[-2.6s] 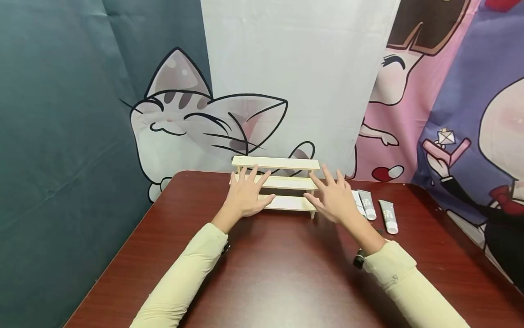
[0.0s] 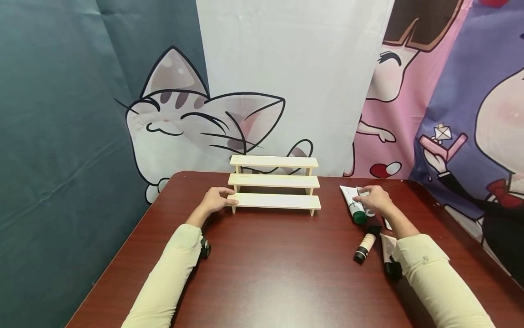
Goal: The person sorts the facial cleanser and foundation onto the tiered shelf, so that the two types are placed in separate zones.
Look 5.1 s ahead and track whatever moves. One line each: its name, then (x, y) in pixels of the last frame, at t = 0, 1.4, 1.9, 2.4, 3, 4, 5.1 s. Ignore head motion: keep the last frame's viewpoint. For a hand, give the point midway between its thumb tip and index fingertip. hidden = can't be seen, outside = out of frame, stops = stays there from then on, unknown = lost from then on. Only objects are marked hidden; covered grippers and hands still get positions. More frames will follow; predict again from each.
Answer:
white tube with green cap: (353, 204) (350, 202) (350, 199) (343, 188) (331, 175) (312, 158) (289, 147)
right hand: (358, 196) (350, 199) (351, 197) (345, 185) (335, 173) (316, 158) (293, 148)

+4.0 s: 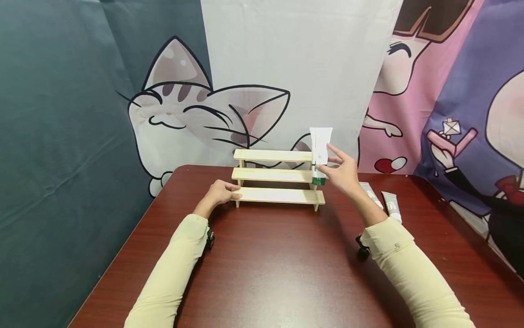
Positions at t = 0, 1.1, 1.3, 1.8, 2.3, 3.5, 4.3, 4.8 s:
white tube with green cap: (320, 155) (297, 143) (293, 139) (281, 135) (274, 132) (259, 131) (254, 132) (254, 132)
right hand: (322, 154) (298, 143) (294, 139) (283, 135) (276, 133) (260, 134) (256, 135) (254, 137)

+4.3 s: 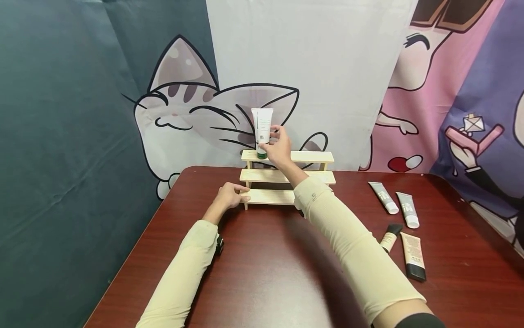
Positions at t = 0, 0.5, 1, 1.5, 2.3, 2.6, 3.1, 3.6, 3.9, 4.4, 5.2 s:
right hand: (264, 135) (262, 137) (270, 139) (278, 139) (294, 145) (303, 149) (319, 153) (341, 158) (358, 164) (374, 172) (387, 187)

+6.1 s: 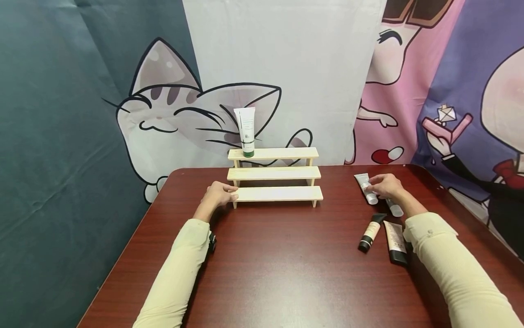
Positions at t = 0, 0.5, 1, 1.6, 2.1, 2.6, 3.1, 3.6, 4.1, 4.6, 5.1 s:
pale grey tube with white cap: (366, 189) (364, 190) (362, 186) (351, 168) (341, 165) (332, 160) (319, 151) (306, 143) (298, 142) (292, 139) (290, 133)
right hand: (369, 187) (365, 187) (364, 182) (353, 166) (344, 163) (334, 157) (320, 149) (307, 142) (300, 139) (294, 137) (292, 133)

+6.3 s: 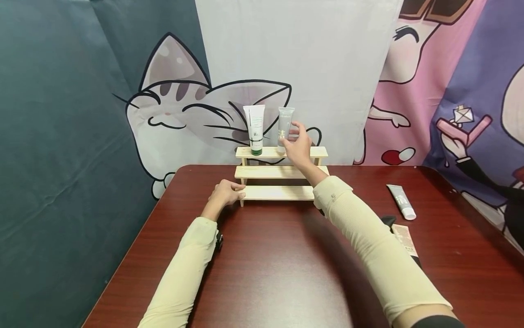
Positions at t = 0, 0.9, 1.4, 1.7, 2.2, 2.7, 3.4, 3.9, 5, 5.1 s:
right hand: (286, 129) (281, 132) (281, 133) (284, 135) (293, 139) (301, 145) (323, 151) (351, 158) (399, 183) (400, 185)

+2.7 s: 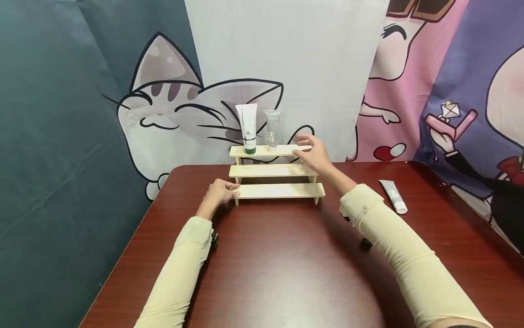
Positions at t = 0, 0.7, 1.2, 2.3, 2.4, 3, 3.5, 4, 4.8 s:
pale grey tube with white cap: (394, 196) (394, 196) (394, 196) (394, 196) (394, 196) (395, 196) (393, 197) (389, 195) (374, 185)
right hand: (294, 143) (315, 149) (343, 154) (390, 178) (391, 180) (397, 190) (393, 193) (387, 192) (373, 181)

